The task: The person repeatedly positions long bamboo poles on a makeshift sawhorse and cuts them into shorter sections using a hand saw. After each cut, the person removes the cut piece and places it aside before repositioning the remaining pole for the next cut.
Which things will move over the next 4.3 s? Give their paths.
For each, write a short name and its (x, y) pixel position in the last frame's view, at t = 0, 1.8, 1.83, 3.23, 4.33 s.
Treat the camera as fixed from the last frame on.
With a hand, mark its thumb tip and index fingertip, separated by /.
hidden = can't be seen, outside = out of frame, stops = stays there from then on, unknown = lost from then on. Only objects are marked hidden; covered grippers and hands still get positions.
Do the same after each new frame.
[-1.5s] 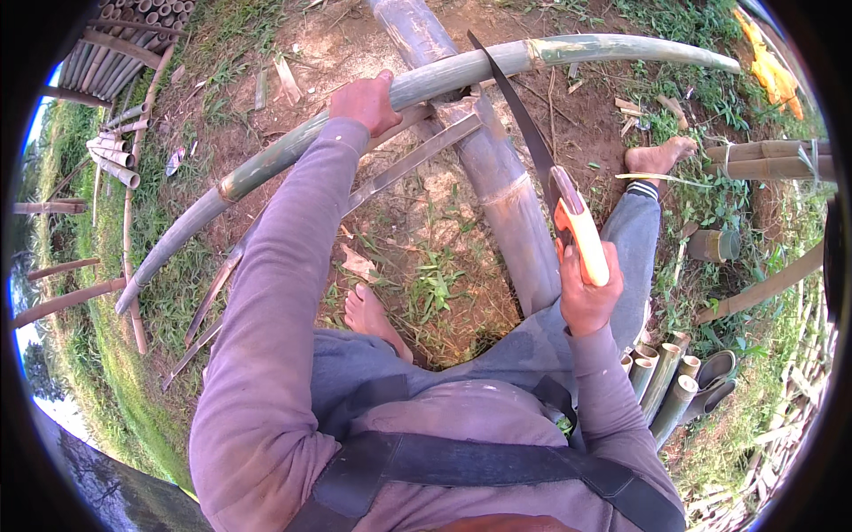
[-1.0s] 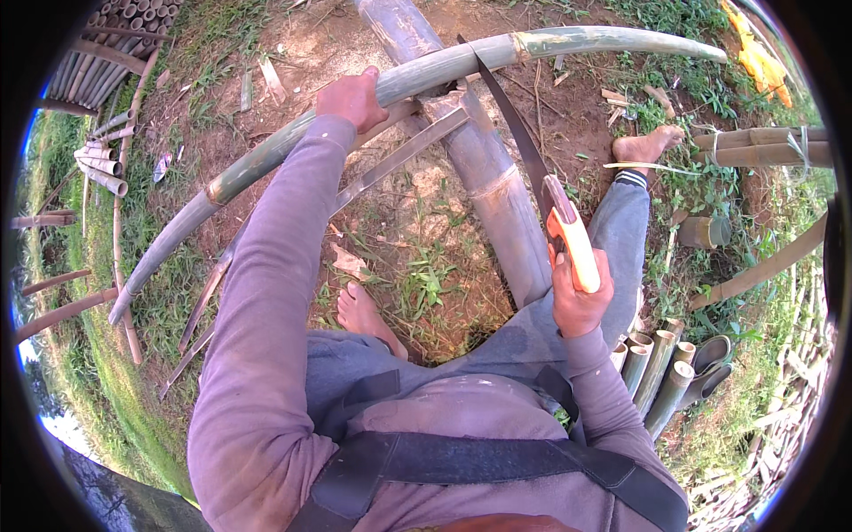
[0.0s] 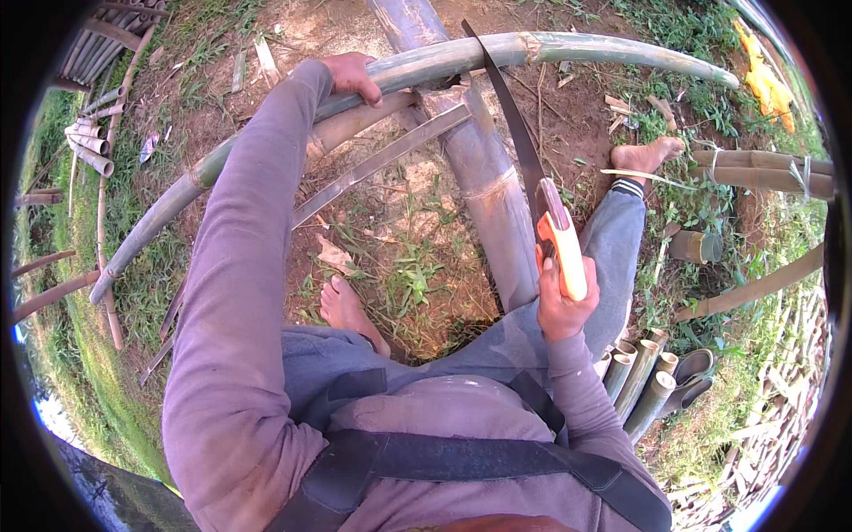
hand saw with orange handle: (531, 165) (524, 116) (530, 126) (515, 137) (515, 137)
long grey-green bamboo pole: (222, 157) (236, 153) (232, 154) (137, 339) (248, 506)
green bamboo pole section: (623, 49) (572, 262) stops
left hand: (373, 105)/(379, 82) (380, 104)/(380, 71) (380, 105)/(380, 71) (128, 410)/(131, 385) (235, 503)/(240, 499)
right hand: (549, 261)/(556, 254) (530, 180)/(541, 179) (527, 192)/(541, 187) outside unknown

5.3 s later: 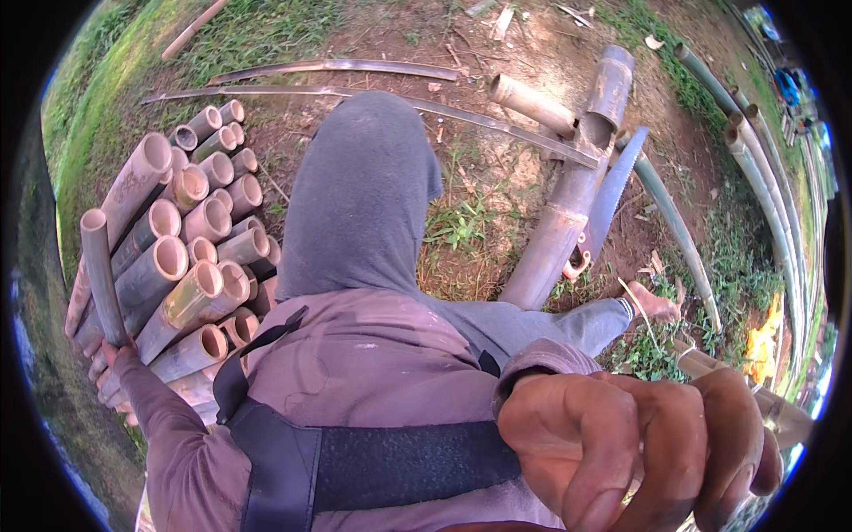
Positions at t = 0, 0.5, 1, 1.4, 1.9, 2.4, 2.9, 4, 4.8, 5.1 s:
long grey-green bamboo pole: (115, 332) (177, 362) (181, 351) (178, 359) (136, 336) (139, 308) hidden hidden hidden hidden
green bamboo pole section: (676, 223) (676, 223) (676, 223) (676, 223) (676, 223) (676, 223) (676, 223) (710, 198) (487, 82) (489, 113)
left hand: (109, 332)/(110, 325) (157, 369)/(160, 368) (162, 371)/(167, 366) (165, 345)/(171, 343) (125, 322)/(134, 326) (118, 278)/(105, 287) (621, 394)/(649, 352) (684, 91)/(682, 72) (291, 33)/(283, 29) (371, 48)/(368, 32)

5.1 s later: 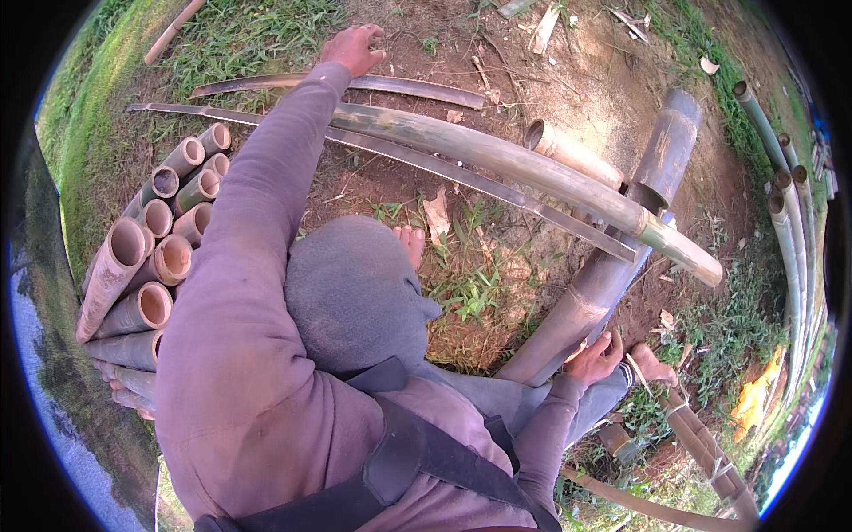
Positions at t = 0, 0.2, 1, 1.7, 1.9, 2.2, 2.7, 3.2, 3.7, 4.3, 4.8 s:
hand saw with orange handle: (646, 304) (646, 304) (646, 304) (646, 304) (646, 304) (646, 304) (646, 304) (646, 304) (646, 304) (605, 290) (640, 357)
green bamboo pole section: (513, 160) (513, 160) (513, 160) (464, 127) (451, 129) (414, 119) (414, 119) (414, 119) (414, 119) (414, 119) (568, 200)
split bamboo measuring strip: (357, 82) (339, 86) (460, 81) (465, 72) (453, 103) (461, 112) (463, 117) (464, 122) (539, 166) (560, 174) (563, 169)
left hand: (375, 56)/(371, 33) (386, 97)/(392, 75) (512, 187)/(522, 166) (477, 156)/(471, 107) (469, 155)/(462, 125) (479, 189)/(478, 172) (504, 178)/(513, 145) (507, 172)/(515, 144) (503, 167)/(515, 145) (491, 150)/(510, 132) (489, 144)/(505, 123)
right hand: (605, 333)/(614, 331) (623, 287)/(643, 278) (611, 194)/(623, 199) (607, 206)/(623, 197) (585, 202)/(605, 188) (598, 216)/(618, 200) (594, 225)/(617, 206) (591, 225)/(612, 206) (595, 252)/(622, 236) (558, 340)/(564, 336) (596, 375)/(605, 380)

